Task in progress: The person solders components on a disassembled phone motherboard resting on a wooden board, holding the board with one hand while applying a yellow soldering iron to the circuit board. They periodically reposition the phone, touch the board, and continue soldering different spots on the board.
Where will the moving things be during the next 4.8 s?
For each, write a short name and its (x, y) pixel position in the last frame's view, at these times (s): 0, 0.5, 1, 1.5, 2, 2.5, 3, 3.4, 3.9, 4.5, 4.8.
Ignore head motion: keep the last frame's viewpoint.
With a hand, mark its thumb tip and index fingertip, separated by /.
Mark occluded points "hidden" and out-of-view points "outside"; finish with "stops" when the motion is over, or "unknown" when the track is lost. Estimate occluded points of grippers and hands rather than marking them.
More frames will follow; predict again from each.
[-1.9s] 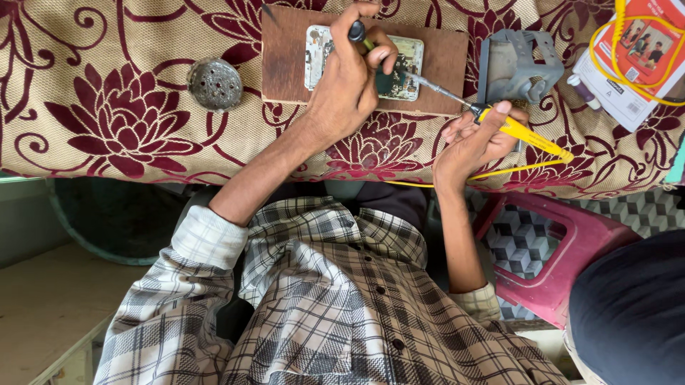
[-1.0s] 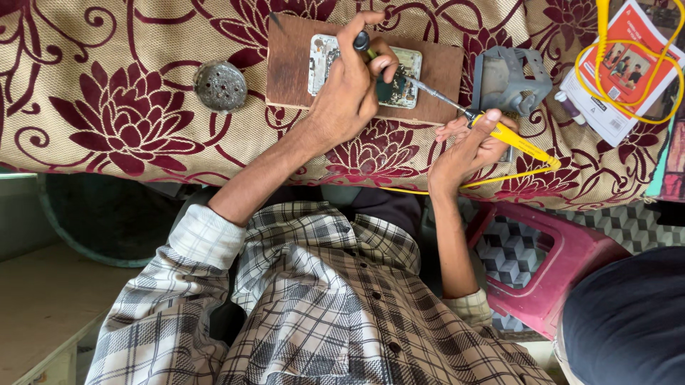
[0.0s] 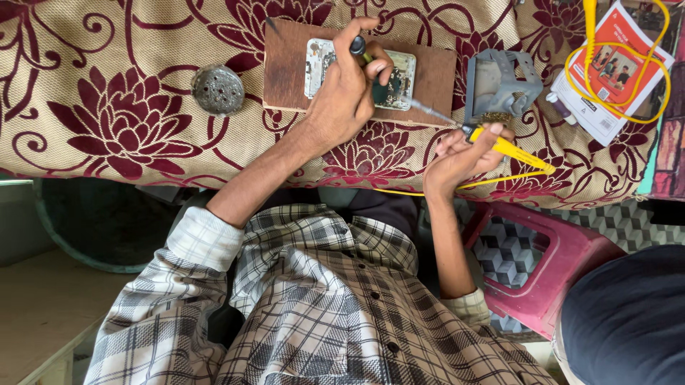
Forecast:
yellow soldering iron: (478, 135) (482, 148) (483, 148) (481, 158) (482, 157) (482, 154) (481, 155) (494, 186) (482, 190) (480, 190) (474, 198)
black and green screwdriver: (367, 58) (369, 57) (371, 60) (372, 67) (372, 68) (374, 67) (375, 73) (361, 59) (197, 111) (197, 128) (206, 115)
left hand: (373, 65)/(373, 19) (377, 65)/(373, 20) (381, 69)/(375, 27) (372, 80)/(371, 39) (378, 76)/(372, 41) (376, 79)/(375, 43) (384, 77)/(382, 41) (373, 51)/(378, 17) (172, 74)/(187, 78) (242, 132)/(182, 90) (255, 121)/(196, 85)
right hand: (500, 131)/(486, 130) (506, 144)/(495, 142) (512, 144)/(498, 143) (509, 153)/(488, 157) (508, 154)/(493, 155) (508, 153)/(505, 147) (508, 154)/(501, 148) (513, 197)/(499, 183) (514, 205)/(486, 190) (510, 192)/(479, 190) (502, 198)/(489, 189)

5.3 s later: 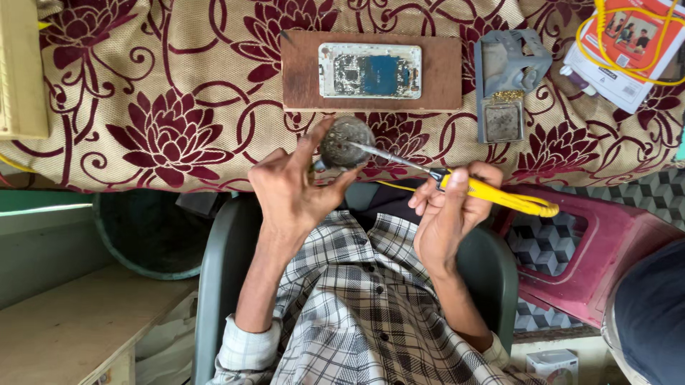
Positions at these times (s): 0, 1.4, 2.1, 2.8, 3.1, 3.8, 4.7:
yellow soldering iron: (447, 181) (447, 215) (426, 222) (435, 211) (468, 210) (450, 221) (421, 232)
black and green screwdriver: (317, 166) (340, 187) (329, 191) (334, 207) (346, 209) (345, 208) (339, 200)
round perforated metal tin: (347, 141) (371, 142) (354, 146) (355, 154) (366, 157) (367, 156) (354, 149)
left hand: (354, 162)/(324, 116) (371, 168)/(339, 133) (362, 172)/(326, 133) (355, 175)/(328, 151) (362, 178)/(337, 152) (361, 175)/(336, 149) (355, 172)/(326, 144)
right hand: (463, 175)/(464, 171) (459, 214)/(474, 204) (434, 226)/(453, 214) (456, 205)/(463, 198) (487, 207)/(492, 204) (463, 231)/(461, 222) (427, 234)/(447, 226)

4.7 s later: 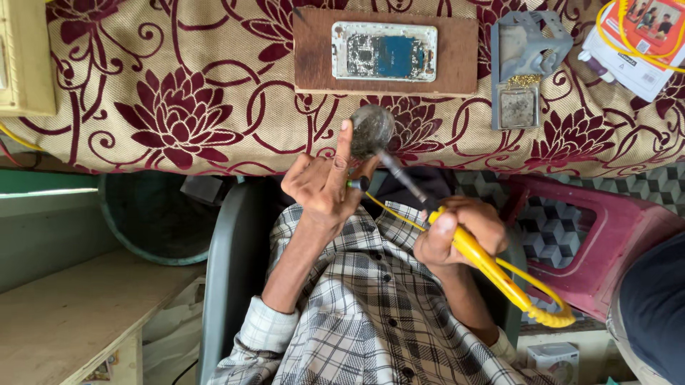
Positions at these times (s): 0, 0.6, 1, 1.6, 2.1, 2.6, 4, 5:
yellow soldering iron: (437, 216) (438, 203) (484, 181) (535, 188) (538, 156) (518, 100) (499, 106) (495, 118)
black and green screwdriver: (352, 183) (350, 182) (346, 171) (294, 73) (230, 69) hidden (328, 43) (323, 49)
round perforated metal tin: (370, 129) (366, 130) (365, 122) (350, 26) (257, 43) (272, 52) stops
left hand: (368, 156)/(342, 124) (351, 164)/(336, 121) (366, 145)/(334, 113) (343, 38)/(365, 15) (278, 63)/(228, 44) (276, 46)/(269, 30) (337, 42)/(341, 33) (336, 46)/(342, 44)
right hand: (443, 217)/(463, 210) (452, 201)/(463, 197) (512, 181)/(519, 181) (568, 187)/(554, 182) (566, 164)/(542, 154) (540, 102)/(522, 95) (525, 101)/(513, 106) (520, 107)/(509, 112)

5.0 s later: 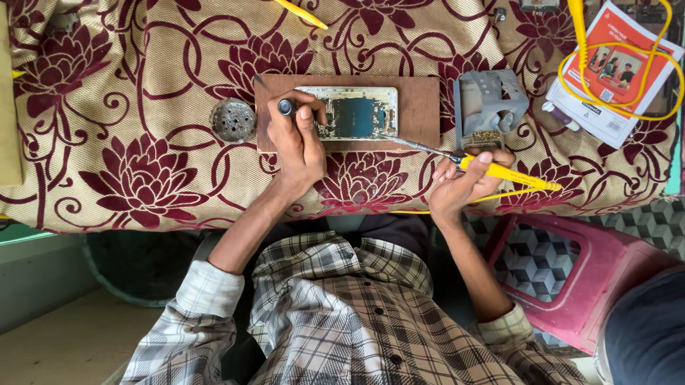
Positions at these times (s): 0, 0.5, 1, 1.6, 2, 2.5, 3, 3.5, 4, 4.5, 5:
yellow soldering iron: (467, 164) (468, 161) (469, 159) (467, 156) (470, 158) (472, 157) (470, 155) (471, 156) (473, 151) (482, 152) (475, 155)
black and green screwdriver: (289, 109) (292, 107) (291, 105) (290, 104) (290, 102) (291, 102) (291, 103) (294, 102) (302, 102) (303, 102) (327, 120)
left hand: (301, 107)/(309, 102) (303, 103)/(308, 101) (303, 103)/(309, 99) (301, 100)/(308, 102) (302, 97)/(307, 98) (301, 97)/(308, 98) (303, 98)/(306, 98) (305, 99)/(308, 100) (313, 97)/(312, 101) (315, 99)/(314, 103) (336, 123)/(341, 114)
right hand: (489, 155)/(480, 157) (490, 152)/(481, 156) (491, 152)/(482, 155) (489, 149)/(481, 153) (492, 150)/(485, 154) (494, 151)/(484, 153) (494, 149)/(485, 152) (496, 149)/(484, 153) (497, 146)/(486, 149) (508, 145)/(496, 147) (496, 166)/(488, 149)

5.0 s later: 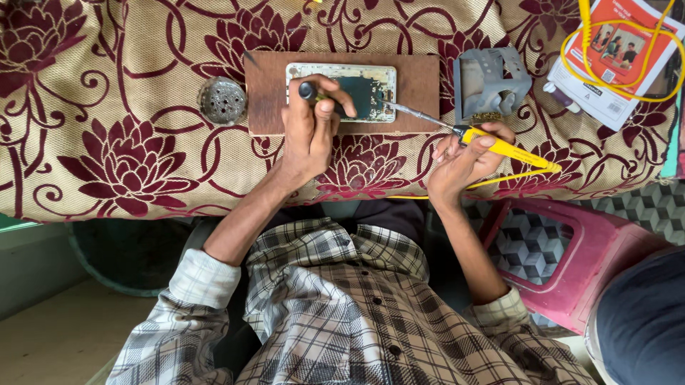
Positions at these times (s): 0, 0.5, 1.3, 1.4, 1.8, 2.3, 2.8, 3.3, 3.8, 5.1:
black and green screwdriver: (318, 96) (306, 97) (308, 92) (310, 92) (316, 96) (286, 90) (288, 85) (293, 84) (300, 83) (331, 62)
left hand: (327, 99)/(332, 91) (312, 98)/(322, 91) (314, 93)/(324, 85) (316, 93)/(326, 84) (320, 95)/(331, 86) (291, 89)/(304, 78) (293, 89)/(305, 73) (298, 85)/(308, 72) (305, 82)/(312, 81) (323, 51)/(341, 51)
right hand: (492, 145)/(484, 128) (495, 139)/(481, 138) (500, 133)/(484, 138) (501, 134)/(482, 137) (500, 135)/(483, 136) (500, 135)/(484, 134) (498, 134)/(483, 133) (498, 131)/(483, 133) (501, 127)/(487, 131) (490, 147)/(482, 132)

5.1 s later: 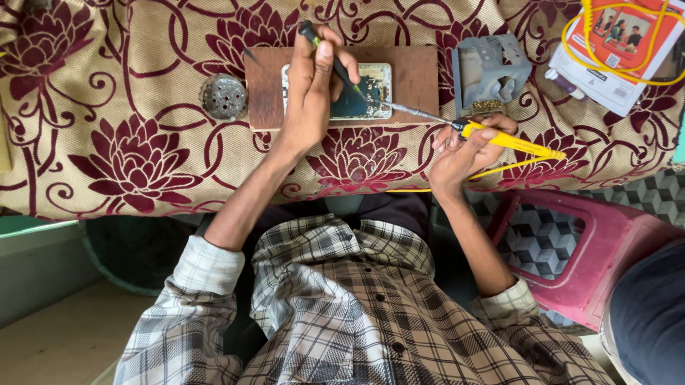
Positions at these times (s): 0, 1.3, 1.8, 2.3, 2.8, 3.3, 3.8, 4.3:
yellow soldering iron: (470, 129) (490, 125) (472, 120) (471, 122) (471, 125) (473, 125) (469, 125) (475, 127)
black and green screwdriver: (330, 57) (345, 46) (334, 55) stops
left hand: (321, 45)/(339, 45) (336, 30)/(356, 34) (335, 50)/(347, 46) (332, 50)/(345, 45) (334, 49)/(346, 44) (335, 49)/(348, 45) stops
right hand: (492, 137)/(485, 123) (521, 134)/(506, 118) (496, 111)/(487, 113) (494, 110)/(484, 118) (492, 114)/(484, 121) (496, 112)/(485, 122) (490, 112)/(480, 123) (498, 114)/(486, 123)

